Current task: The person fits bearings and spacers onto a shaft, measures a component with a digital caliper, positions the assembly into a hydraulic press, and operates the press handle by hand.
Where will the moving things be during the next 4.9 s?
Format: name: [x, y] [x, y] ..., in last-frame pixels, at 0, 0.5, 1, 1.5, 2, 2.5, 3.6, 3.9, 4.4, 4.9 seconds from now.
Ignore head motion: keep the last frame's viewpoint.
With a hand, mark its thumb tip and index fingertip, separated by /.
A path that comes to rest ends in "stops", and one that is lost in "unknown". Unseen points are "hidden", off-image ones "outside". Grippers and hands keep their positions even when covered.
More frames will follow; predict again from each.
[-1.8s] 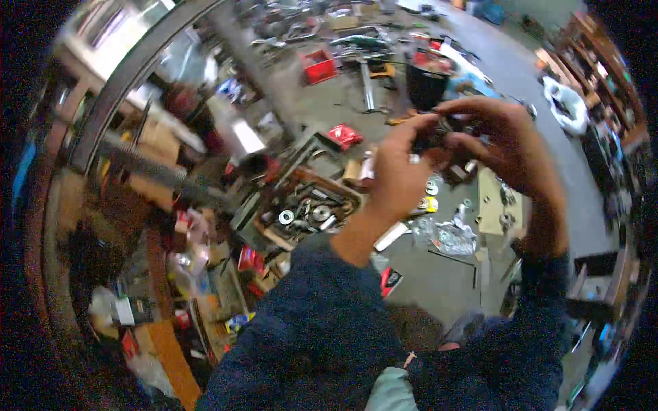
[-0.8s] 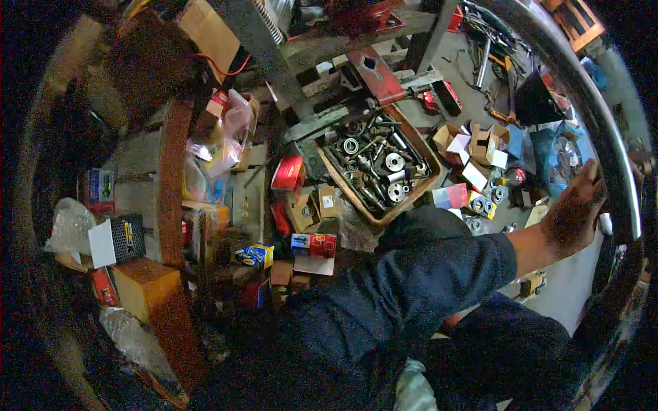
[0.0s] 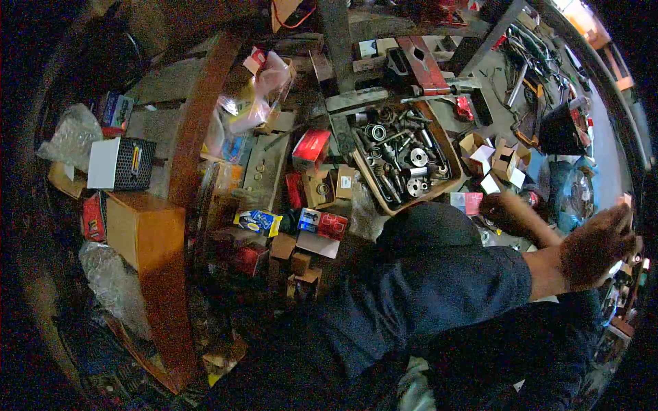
metal shaft with bearings: hidden hidden hidden hidden [531, 196] [522, 125] [504, 112] [507, 112] [516, 114] [521, 118]
small metal ring: hidden hidden hidden hidden [519, 95] [562, 115] [568, 126] [559, 128] [556, 136] [557, 139]
left hand: [620, 256]/[633, 237] [623, 238]/[626, 220] [604, 250]/[614, 236] [566, 276]/[591, 267] [531, 216]/[536, 173] [531, 145]/[522, 111] [522, 131]/[511, 100] [524, 132]/[514, 97] [531, 138]/[526, 99] [539, 140]/[528, 105]
right hand: [469, 177]/[466, 159] [383, 168]/[379, 156] [369, 160]/[369, 154] [372, 155]/[374, 152] [528, 108]/[513, 90] [569, 128]/[560, 111] [574, 142]/[562, 125] [559, 150]/[561, 132] [556, 157]/[559, 139] [557, 161]/[561, 137]

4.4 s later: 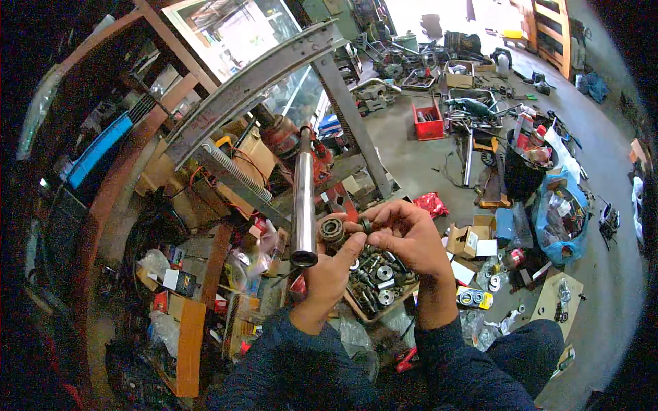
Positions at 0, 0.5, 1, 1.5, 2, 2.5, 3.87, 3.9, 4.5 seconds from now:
metal shaft with bearings: [331, 231] [330, 233] [325, 230] [308, 262] [316, 257] [302, 252] [309, 256] [309, 255] [339, 259]
left hand: [359, 237]/[342, 216] [358, 236]/[343, 219] [350, 232]/[336, 214] [311, 236]/[308, 228] [310, 227]/[317, 224] [292, 223]/[309, 223] [302, 228]/[316, 238] [303, 228]/[317, 238] [336, 221]/[353, 236]
right hand: [371, 240]/[379, 223] [371, 242]/[376, 221] [379, 229]/[382, 207] [405, 265]/[411, 262] [390, 281]/[394, 274] [358, 284]/[362, 287] [399, 277]/[403, 276] [400, 279]/[404, 280] [401, 284]/[403, 285]

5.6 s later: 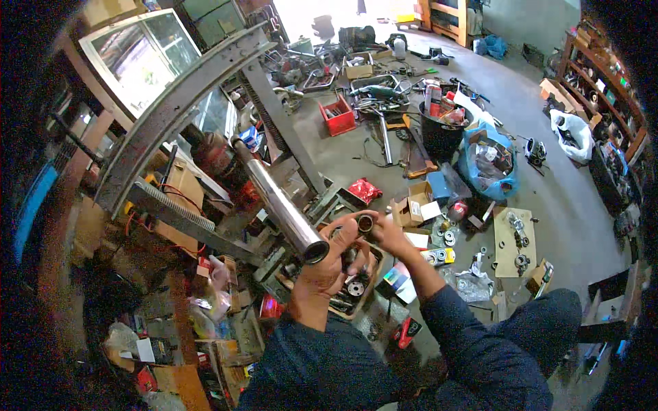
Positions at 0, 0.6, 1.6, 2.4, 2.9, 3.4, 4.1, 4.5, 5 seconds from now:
metal shaft with bearings: [349, 257] [382, 218] [469, 224] [455, 234] [441, 248] [437, 254] stops
metal spacer ring: [365, 222] [407, 200] [482, 216] [474, 221] [464, 233] [461, 241] stops
green digital caliper: [546, 275] hidden [556, 273] [589, 225] [573, 200] [566, 218] [565, 217] [563, 213] [558, 210]
left hand: [349, 220]/[373, 215] [405, 206]/[411, 197] [485, 218]/[479, 211] [475, 228]/[472, 213] [467, 243]/[460, 220] [463, 251]/[457, 226] stops
right hand: [370, 229]/[365, 223] [448, 264]/[451, 250] [539, 292]/[542, 292] [565, 243]/[566, 240] [525, 223]/[528, 207] [511, 238]/[520, 217] [509, 245]/[522, 224] [508, 241]/[520, 219] [507, 239]/[519, 218]

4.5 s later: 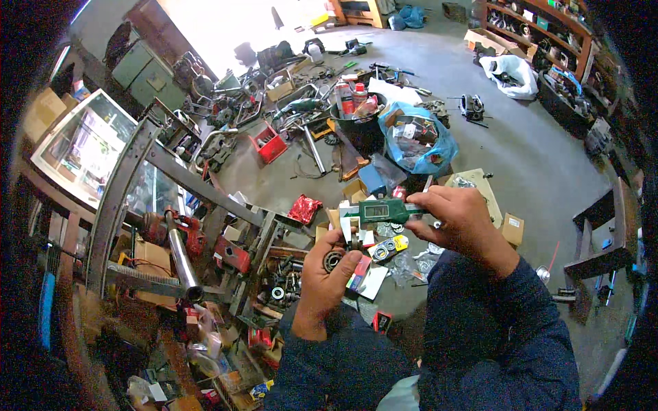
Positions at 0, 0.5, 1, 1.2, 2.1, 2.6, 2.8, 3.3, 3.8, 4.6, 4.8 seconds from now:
metal shaft with bearings: [334, 261] [336, 260] [335, 261] [335, 261] [249, 295] [288, 328] [291, 327] [356, 304] [374, 305] stops
green digital caliper: [381, 211] [383, 207] [383, 208] [383, 208] [410, 178] [402, 177] [396, 178] [425, 165] [421, 170] stops
left hand: [356, 253]/[346, 227] [360, 252]/[350, 231] [361, 253]/[350, 224] [358, 252]/[348, 225] [266, 286]/[263, 274] [290, 318]/[286, 316] [297, 317]/[296, 318] [359, 308]/[358, 295] [374, 309]/[375, 298] [381, 308]/[384, 296] [379, 309]/[380, 297]
right hand: [412, 227]/[417, 202] [414, 224]/[419, 199] [413, 227]/[424, 202] [414, 227]/[425, 203] [427, 198]/[428, 182] [419, 198]/[418, 185] [410, 199]/[412, 188] [435, 191]/[439, 184] [432, 191]/[434, 182] stops

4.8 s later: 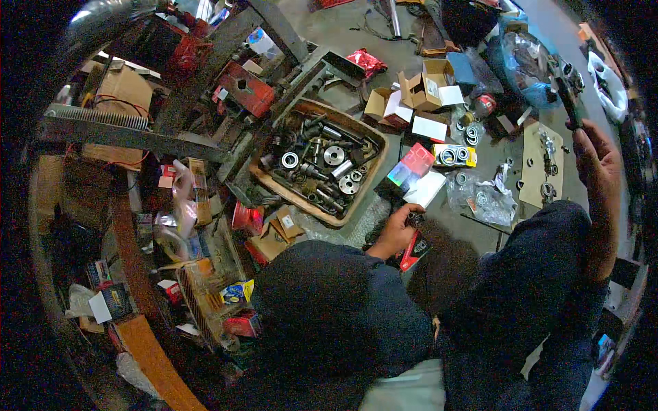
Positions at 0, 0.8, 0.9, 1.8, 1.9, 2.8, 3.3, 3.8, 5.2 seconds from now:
metal shaft with bearings: [415, 219] [337, 226] [328, 224] [279, 188] [289, 184] [300, 152] [263, 149] [218, 127] hidden
green digital caliper: [569, 99] [582, 189] hidden hidden hidden hidden hidden hidden hidden
left hand: [414, 225]/[422, 211] [349, 223]/[339, 213] [339, 222]/[331, 214] [293, 190]/[284, 172] [304, 188]/[298, 169] [314, 178]/[329, 102] [286, 162]/[230, 96] [249, 139]/[216, 104] [247, 85]/[223, 83]
right hand: [576, 132]/[571, 125] [576, 208]/[580, 213] [575, 209]/[580, 212] [556, 226]/[566, 227] [566, 222]/[577, 223] [320, 181]/[270, 143] [273, 176]/[233, 142] [217, 147]/[202, 109] [266, 43]/[269, 41]

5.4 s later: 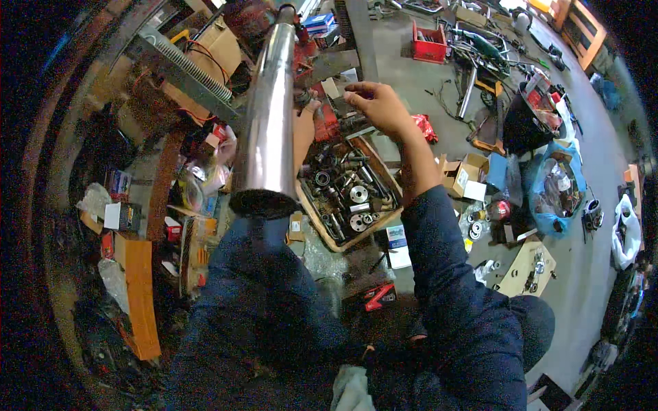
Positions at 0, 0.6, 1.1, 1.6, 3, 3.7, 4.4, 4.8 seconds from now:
left hand: [317, 104]/[298, 93] [318, 105]/[308, 94] [311, 103]/[299, 97] [309, 99]/[303, 92] [315, 95]/[300, 105] [321, 100]/[303, 105] [312, 92]/[303, 96] [311, 104]/[301, 101]
right hand: [347, 96]/[350, 91] [345, 102]/[348, 96] [344, 103]/[348, 96] [353, 99]/[355, 94] [380, 205]/[383, 204] [370, 215]/[372, 214] [359, 142]/[358, 131] [322, 92]/[336, 79]

